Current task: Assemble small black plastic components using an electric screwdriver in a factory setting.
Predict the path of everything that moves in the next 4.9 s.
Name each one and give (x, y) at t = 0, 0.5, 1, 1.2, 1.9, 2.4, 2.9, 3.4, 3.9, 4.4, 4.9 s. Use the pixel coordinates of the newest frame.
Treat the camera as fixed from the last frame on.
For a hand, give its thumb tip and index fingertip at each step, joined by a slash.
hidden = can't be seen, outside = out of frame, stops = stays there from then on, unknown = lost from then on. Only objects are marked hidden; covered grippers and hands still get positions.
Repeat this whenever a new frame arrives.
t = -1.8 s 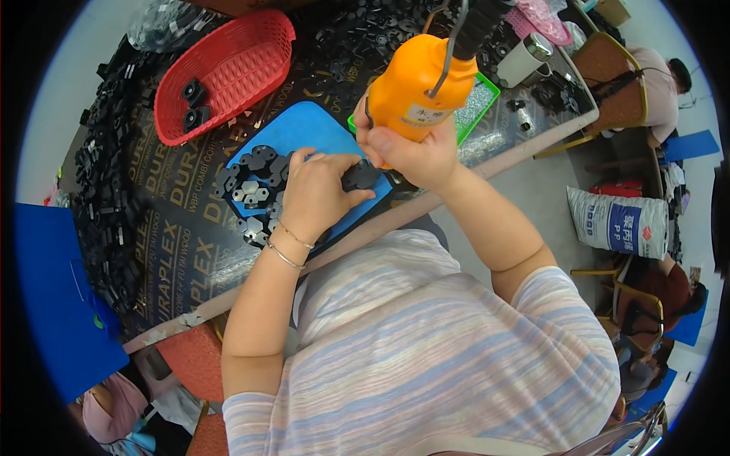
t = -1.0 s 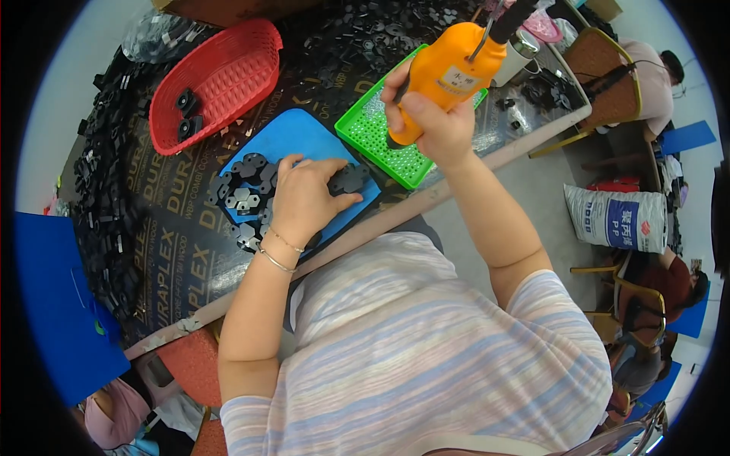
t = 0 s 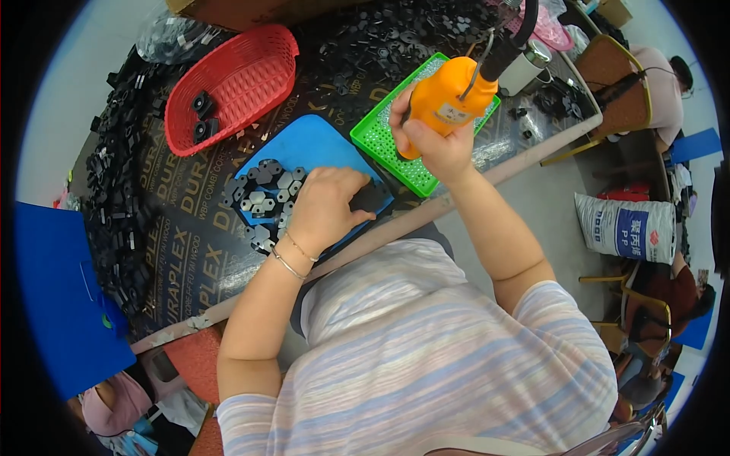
orange electric screwdriver: (447, 103) (443, 97) (439, 98) (439, 96) (479, 90) (481, 102) (491, 113) (495, 130) (455, 116) (374, 107) (370, 117)
black plastic component: (370, 198) (361, 189) (358, 188) (359, 189) (359, 186) hidden hidden hidden (354, 190) (361, 187) (360, 188)
left hand: (368, 218)/(364, 184) (368, 210)/(356, 177) (366, 207)/(354, 177) (366, 207)/(354, 177) (376, 199)/(357, 158) (367, 190)/(362, 182) (366, 191)/(364, 178) (365, 192)/(360, 183) (362, 209)/(346, 178) (370, 199)/(351, 182) (370, 195)/(353, 178)
right hand: (404, 118)/(404, 98) (400, 116)/(402, 94) (393, 119)/(397, 93) (394, 117)/(396, 92) (428, 109)/(419, 83) (458, 127)/(411, 92) (475, 137)/(422, 99) (462, 164)/(415, 116) (398, 156)/(368, 118) (323, 156)/(315, 124) (319, 180)/(310, 138)

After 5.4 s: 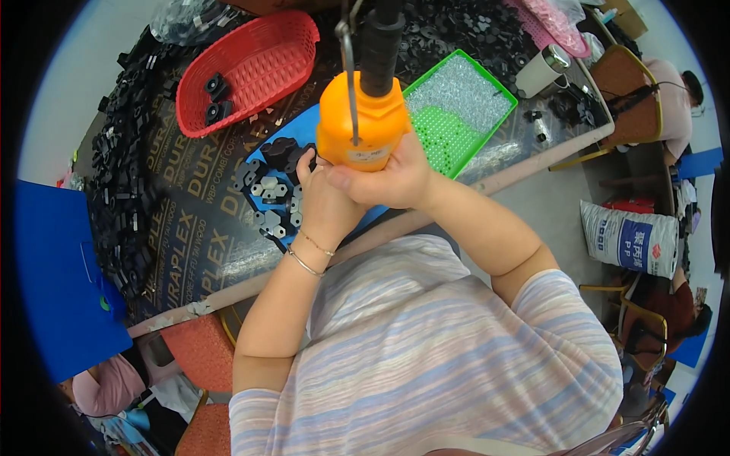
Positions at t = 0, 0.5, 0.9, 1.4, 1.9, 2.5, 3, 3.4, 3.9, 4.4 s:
orange electric screwdriver: (362, 123) (445, 90) (529, 86) (517, 92) (514, 88) (493, 83) (490, 78) (524, 105) (460, 106) (437, 107)
black plastic component: (373, 181) (371, 183) (363, 185) (301, 136) (248, 96) stops
black plastic component: (281, 153) (281, 153) (281, 153) (280, 155) (292, 127) (379, 183) stops
left hand: (379, 181)/(374, 159) (381, 193)/(366, 164) (365, 201)/(360, 165) (276, 163)/(272, 128) (294, 144)/(291, 111) (377, 201)/(377, 170) (385, 197)/(373, 166) (386, 198)/(377, 167) stops
right hand: (325, 183)/(313, 134) (392, 144)/(365, 101) (538, 85)/(502, 55) (500, 96)/(482, 70) (468, 86)/(474, 66) (452, 88)/(457, 69) (449, 84)/(452, 70) (475, 117)/(452, 85) (396, 137)/(399, 111) (385, 152)/(381, 109)

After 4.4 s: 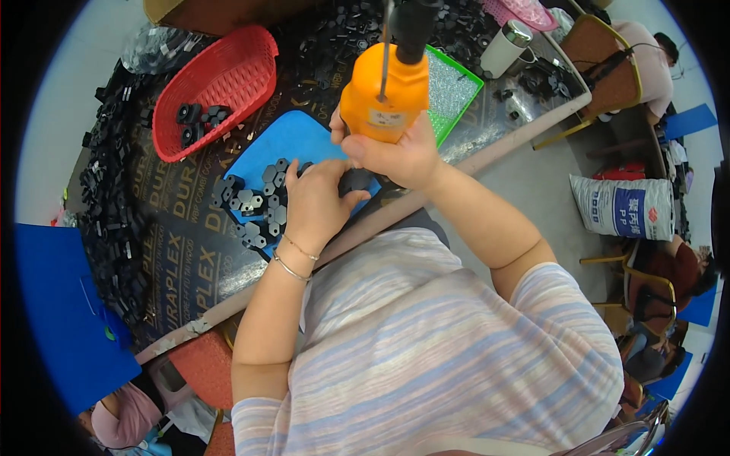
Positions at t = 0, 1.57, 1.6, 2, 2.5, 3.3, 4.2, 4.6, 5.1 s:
orange electric screwdriver: (386, 97) (442, 71) (444, 70) (443, 71) (402, 83) (325, 123) (431, 55) (498, 74) (471, 74)
black plastic component: (356, 181) (353, 179) (352, 180) (354, 179) hidden hidden (359, 183) (243, 89) (206, 107)
black plastic component: (276, 174) (276, 174) (276, 174) (276, 174) (276, 174) (276, 174) (276, 174) (276, 174) (279, 159)
left hand: (361, 195)/(351, 168) (363, 198)/(347, 166) (363, 198)/(347, 166) (358, 198)/(347, 167) (360, 191)/(349, 167) (353, 176)/(353, 156) (362, 202)/(354, 172) (262, 126)/(230, 87) (289, 167)/(278, 143)
right hand: (339, 149)/(332, 108) (395, 93)/(394, 74) (395, 92)/(394, 73) (398, 93)/(395, 77) (338, 148)/(326, 106) (296, 184)/(278, 137) (383, 111)/(355, 76) (476, 86)/(456, 60) (426, 85)/(428, 63)

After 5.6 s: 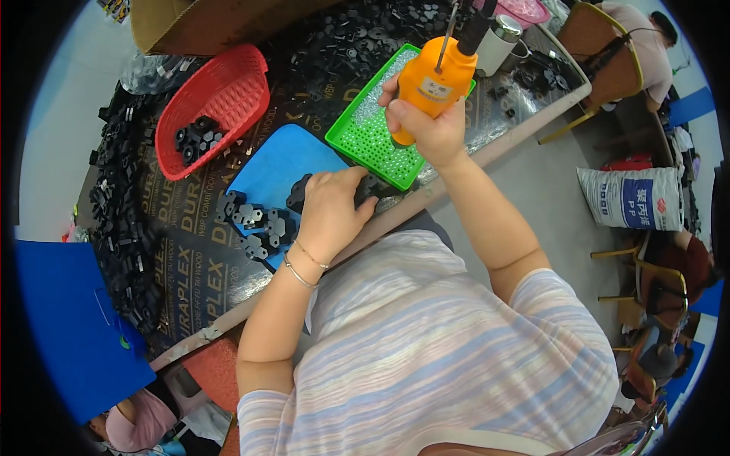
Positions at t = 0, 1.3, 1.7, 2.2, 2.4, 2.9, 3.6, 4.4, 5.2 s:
orange electric screwdriver: (433, 84) (389, 94) (378, 99) (444, 77) (449, 90) (448, 92) (392, 101) (318, 132) (460, 84)
black plastic component: (367, 189) (354, 179) (353, 179) (352, 179) (352, 179) (352, 179) (350, 183) hidden (221, 110)
left hand: (371, 203)/(365, 177) (361, 196)/(349, 168) (361, 197)/(349, 173) (360, 199)/(347, 171) (359, 199)/(345, 172) (360, 201)/(345, 172) (363, 195)/(348, 170) (365, 192)/(352, 167) (266, 156)/(233, 114)
right hand: (390, 106)/(389, 84) (342, 135)/(338, 111) (334, 147)/(329, 117) (396, 107)/(388, 81) (403, 109)/(401, 89) (401, 111)/(400, 91) (336, 152)/(325, 117) (294, 190)/(277, 148) (454, 118)/(422, 52)

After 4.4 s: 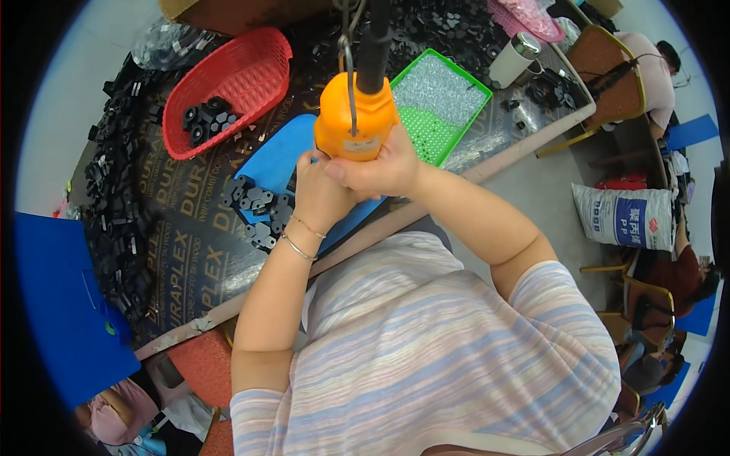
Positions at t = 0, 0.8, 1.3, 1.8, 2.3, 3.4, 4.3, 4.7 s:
orange electric screwdriver: (356, 120) (499, 93) (467, 72) (480, 95) (480, 98) (520, 98) (473, 110) (421, 106)
black plastic component: hidden (243, 89) (216, 84) stops
black plastic component: hidden (308, 180) (333, 163) (373, 176) (366, 182) (378, 185) (370, 187) (373, 193)
left hand: (378, 189)/(367, 162) (283, 142)/(252, 96) (335, 185)/(324, 144) (392, 212)/(367, 157) (375, 198)/(359, 165) (397, 190)/(383, 161) (389, 201)/(362, 161) (385, 205)/(370, 178)
right hand: (325, 176)/(310, 131) (493, 122)/(465, 58) (421, 96)/(434, 59) (435, 101)/(448, 76) (435, 106)/(445, 82) (489, 105)/(466, 76) (421, 140)/(406, 102) (368, 153)/(367, 110)

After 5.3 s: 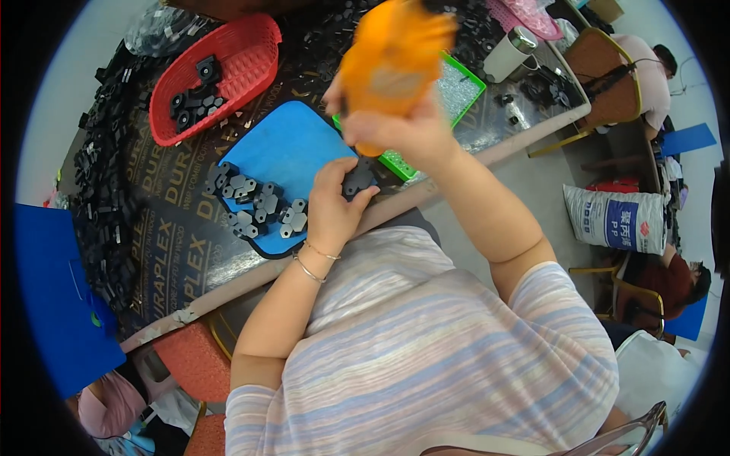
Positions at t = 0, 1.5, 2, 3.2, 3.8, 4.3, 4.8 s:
orange electric screwdriver: (391, 73) (453, 101) (418, 116) (483, 96) (490, 79) (473, 78) (477, 83)
black plastic component: (358, 179) (356, 168) (354, 174) (215, 68) stops
black plastic component: (221, 179) (221, 179) (221, 179) (225, 182) (207, 171) (359, 184) (351, 174)
left hand: (373, 192)/(356, 165) (371, 192)/(343, 149) (371, 192)/(344, 151) (238, 195)/(229, 158) (217, 190)/(205, 149) (360, 198)/(352, 160) (363, 193)/(341, 158)
right hand: (355, 121)/(343, 79) (400, 139)/(379, 107) (364, 160)/(359, 134) (465, 116)/(444, 83) (451, 88)/(453, 60) (433, 88)/(438, 63) (434, 93)/(437, 71)

